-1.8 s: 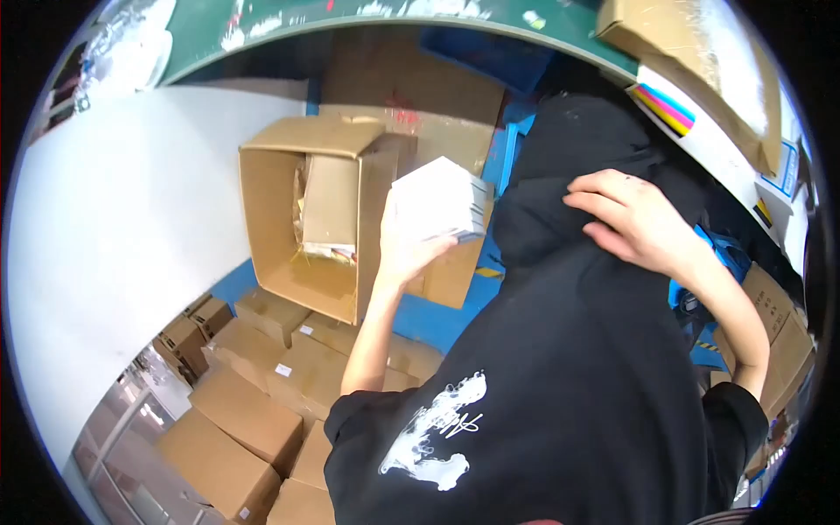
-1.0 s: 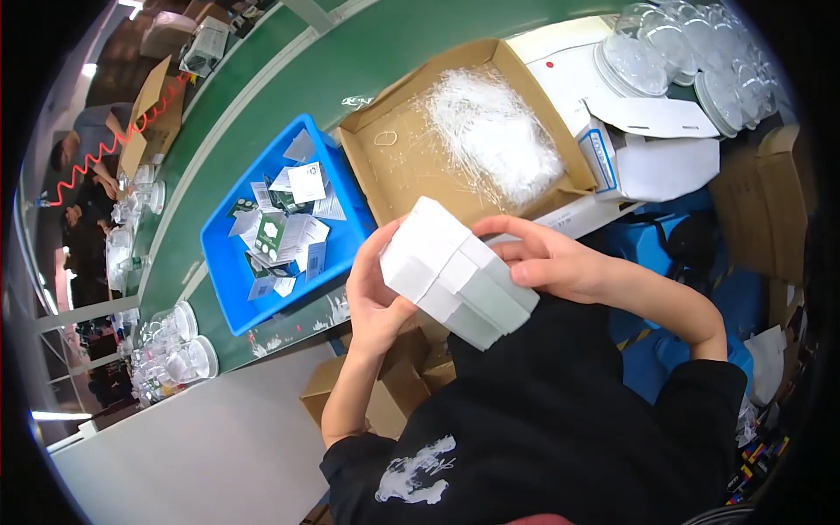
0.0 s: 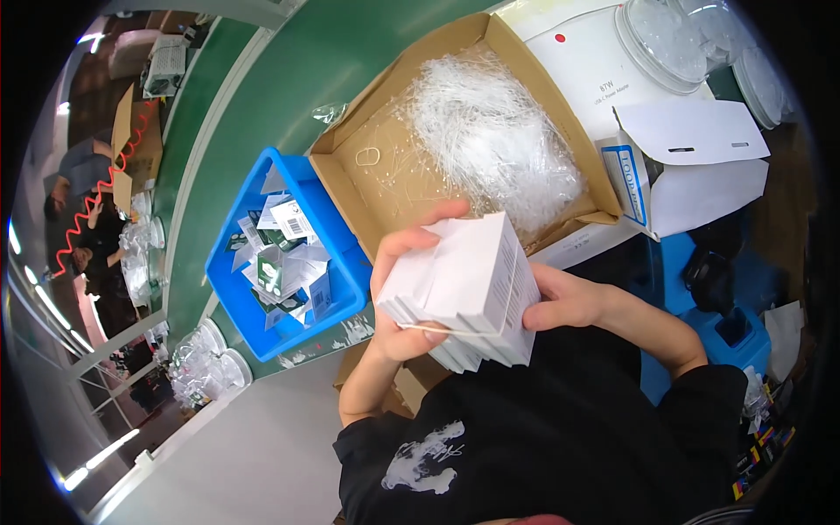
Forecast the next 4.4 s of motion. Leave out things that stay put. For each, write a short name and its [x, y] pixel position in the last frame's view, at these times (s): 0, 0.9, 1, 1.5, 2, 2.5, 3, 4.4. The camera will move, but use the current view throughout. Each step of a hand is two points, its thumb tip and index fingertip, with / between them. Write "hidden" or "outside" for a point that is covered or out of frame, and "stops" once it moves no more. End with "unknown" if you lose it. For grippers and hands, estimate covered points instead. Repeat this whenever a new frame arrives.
stack of green and white tags: [462, 291] [489, 305] [487, 302] [447, 298] [411, 232] [426, 246] [434, 259] [444, 249]
rubber band: [440, 329] [314, 161] [311, 169] [370, 149] [370, 149] [370, 149] [370, 149] hidden
green and white folding tag: hidden hidden hidden hidden [399, 213] [422, 243] [430, 258] [444, 232]
left hand: [445, 331]/[433, 230] [303, 152]/[303, 153] [329, 146]/[324, 145] [341, 131]/[342, 122] [356, 142]/[358, 131] [408, 183]/[409, 171] [418, 218]/[425, 206] [409, 169]/[418, 167]
right hand: [519, 325]/[475, 268] [519, 364]/[483, 274] [522, 363]/[483, 266] [490, 288]/[428, 250] [454, 222]/[408, 211] [477, 264]/[450, 247] [490, 264]/[456, 230] [468, 226]/[461, 197]

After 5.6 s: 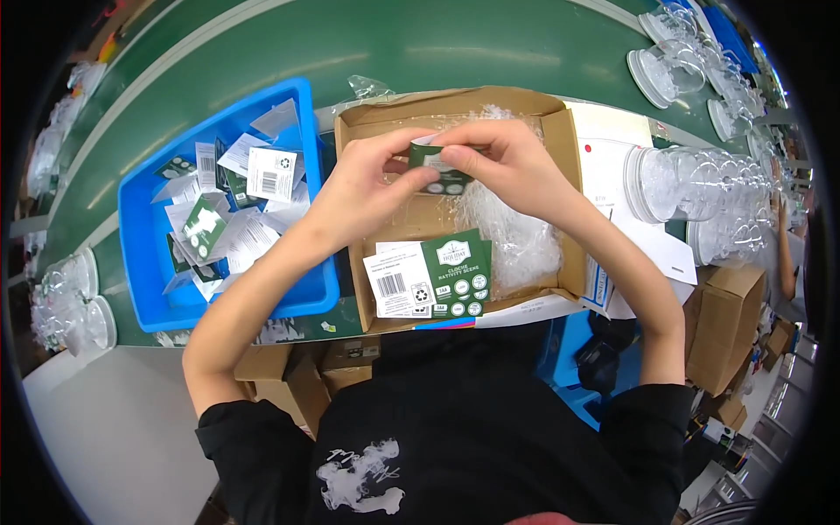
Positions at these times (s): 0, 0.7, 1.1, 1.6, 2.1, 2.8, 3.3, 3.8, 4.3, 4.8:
green and white folding tag: [440, 168] [419, 142] [454, 163] [457, 173] [457, 175] hidden hidden hidden [496, 198] [495, 165]
clear plastic tag fastener: hidden hidden hidden [487, 159] [482, 161] hidden hidden hidden [492, 166] [493, 137]
left hand: [435, 168]/[444, 134] [402, 138]/[411, 110] [450, 147]/[458, 131] [456, 164]/[462, 139] [464, 174]/[479, 156] [472, 189]/[484, 164] [477, 185]/[483, 164] [489, 185]/[491, 162] [484, 168]/[477, 163] [470, 143]/[464, 157]
right hand: [452, 157]/[440, 144] [474, 174]/[478, 170] [524, 130]/[520, 125] [497, 160]/[493, 172] [486, 174]/[488, 191] [491, 167]/[499, 192] [497, 156]/[504, 181] [499, 151]/[502, 173] [500, 159]/[507, 174] [518, 138]/[514, 141]

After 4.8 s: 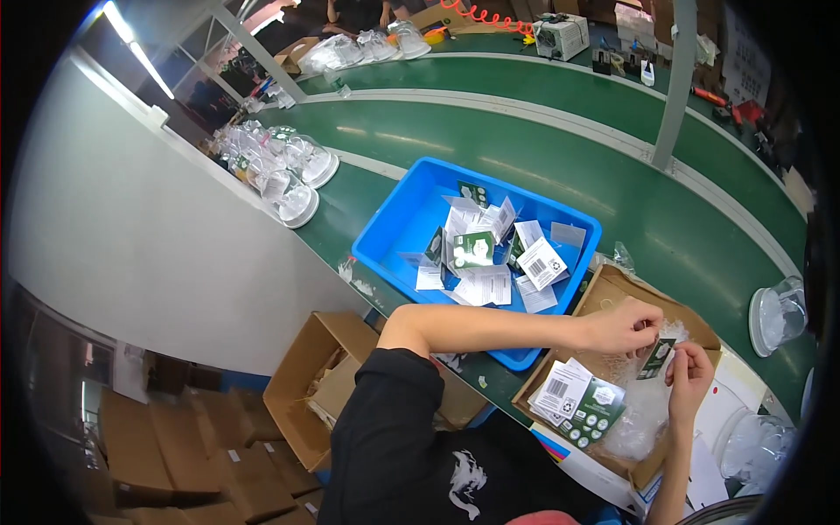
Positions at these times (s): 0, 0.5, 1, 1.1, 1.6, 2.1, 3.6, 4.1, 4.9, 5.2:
green and white folding tag: [656, 358] [656, 329] [634, 366] [634, 363] [645, 357] [647, 353] [642, 358] [635, 355] stops
clear plastic tag fastener: [667, 340] [663, 321] [648, 328] [649, 328] [658, 329] [661, 319] [644, 338] [635, 333] stops
left hand: [655, 334]/[646, 341] [657, 320]/[648, 329] [645, 304]/[637, 316] [644, 306]/[633, 317] [644, 320]/[651, 328] [635, 337]/[641, 317] [635, 339]/[631, 340] [627, 336]/[625, 336] stops
right hand: [678, 350]/[675, 351] [667, 339]/[668, 331] [657, 338]/[658, 330] [655, 336]/[655, 327] [664, 333]/[665, 322] [673, 327]/[671, 319] [653, 342]/[650, 334] [642, 341]/[642, 333] stops

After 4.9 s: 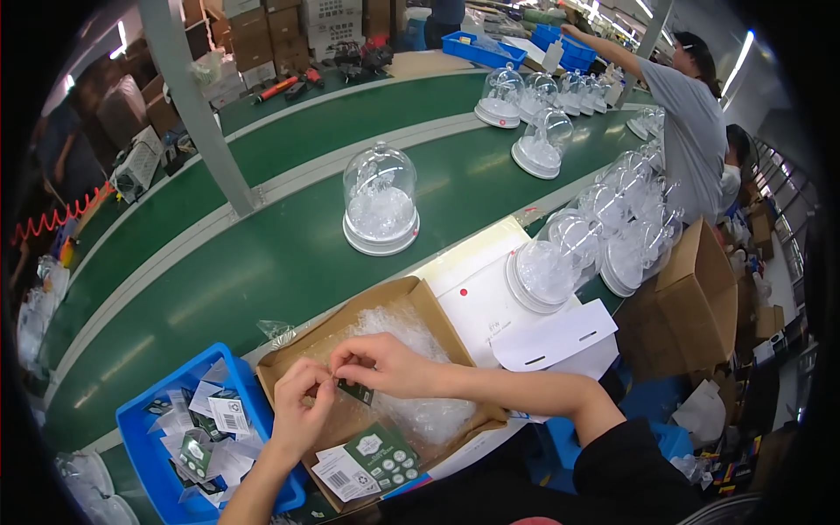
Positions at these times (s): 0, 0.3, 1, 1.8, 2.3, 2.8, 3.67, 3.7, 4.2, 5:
green and white folding tag: [356, 388] [356, 393] [357, 390] [364, 385] [359, 380] [360, 385] [285, 258] [283, 249] [275, 211] hidden
clear plastic tag fastener: [333, 375] [335, 379] [336, 378] [344, 370] [341, 358] [339, 357] [292, 202] [290, 192] [282, 184] hidden
left hand: [330, 384]/[330, 384] [334, 388]/[333, 389] [333, 388]/[333, 387] [346, 379]/[343, 376] [335, 365]/[333, 367] [336, 370]/[334, 366] [276, 250]/[269, 228] [276, 230]/[270, 210] [273, 185]/[274, 177] [280, 207]/[282, 193]
right hand: [342, 375]/[336, 371] [344, 376]/[339, 373] [343, 375]/[341, 374] [354, 371]/[350, 364] [346, 359]/[346, 353] [345, 364]/[346, 357] [313, 218]/[316, 218] [314, 201]/[317, 200] [297, 177]/[304, 183] [278, 196]/[296, 203]

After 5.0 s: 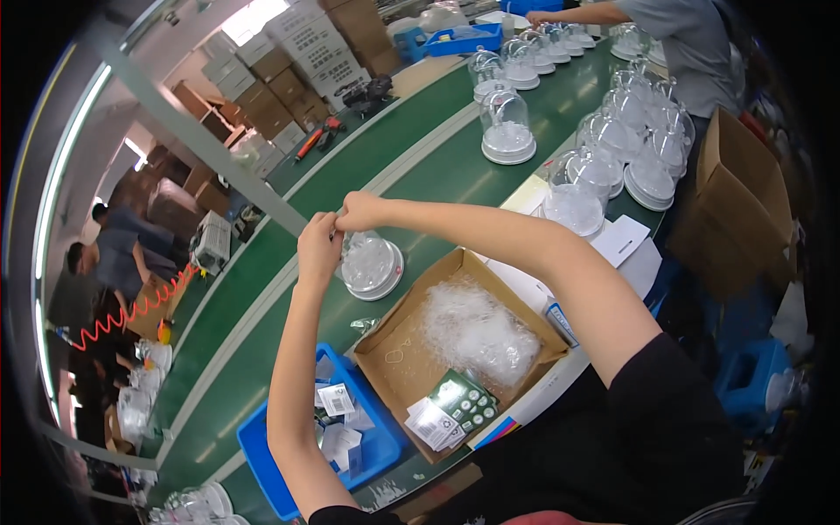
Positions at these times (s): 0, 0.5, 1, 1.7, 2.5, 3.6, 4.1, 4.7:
green and white folding tag: hidden hidden [309, 271] [273, 183] hidden hidden hidden hidden
clear dome ornament with white base: [366, 262] [366, 262] [358, 264] [329, 170] [240, 246] stops
green and white folding tag: hidden hidden hidden hidden hidden [448, 410] [429, 373] [433, 370]
left hand: [340, 231]/[338, 221] [330, 237]/[332, 223] [320, 231]/[306, 232] [307, 166]/[300, 160] [409, 272]/[411, 249] [460, 391]/[451, 383] [421, 349]/[423, 352] [428, 364]/[425, 341]
right hand: [337, 224]/[353, 225] [327, 237]/[339, 231] [484, 301]/[477, 295] [610, 336]/[601, 332] [601, 354]/[587, 348] [458, 320]/[458, 316] [445, 313]/[429, 293] [445, 304]/[434, 297]

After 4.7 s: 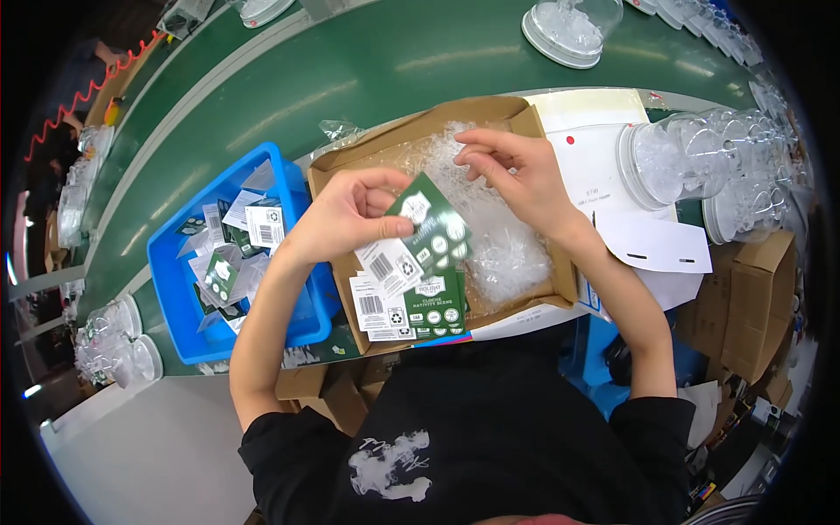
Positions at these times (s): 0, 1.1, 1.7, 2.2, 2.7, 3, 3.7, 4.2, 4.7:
green and white folding tag: [412, 238] [374, 242] [388, 193] [386, 185] [371, 215] [383, 219] [391, 223] [387, 227] [396, 210]
clear plastic tag fastener: hidden hidden hidden hidden [418, 166] [426, 161] [426, 160] [410, 184] [412, 174]
left hand: [410, 229]/[418, 190] [384, 216]/[389, 195] [382, 185]/[372, 140] [377, 174]/[374, 148] [385, 179]/[396, 171] [402, 186]/[403, 178] [403, 193]/[401, 189] [406, 197]/[406, 192] [402, 188]/[405, 182]
right hand: [472, 156]/[461, 139] [441, 179]/[437, 168] [403, 188]/[408, 183] [405, 192]/[404, 187] [440, 160]/[440, 161] [441, 159]/[442, 158] [437, 168]/[436, 155] [424, 194]/[422, 183] [422, 189]/[424, 179]

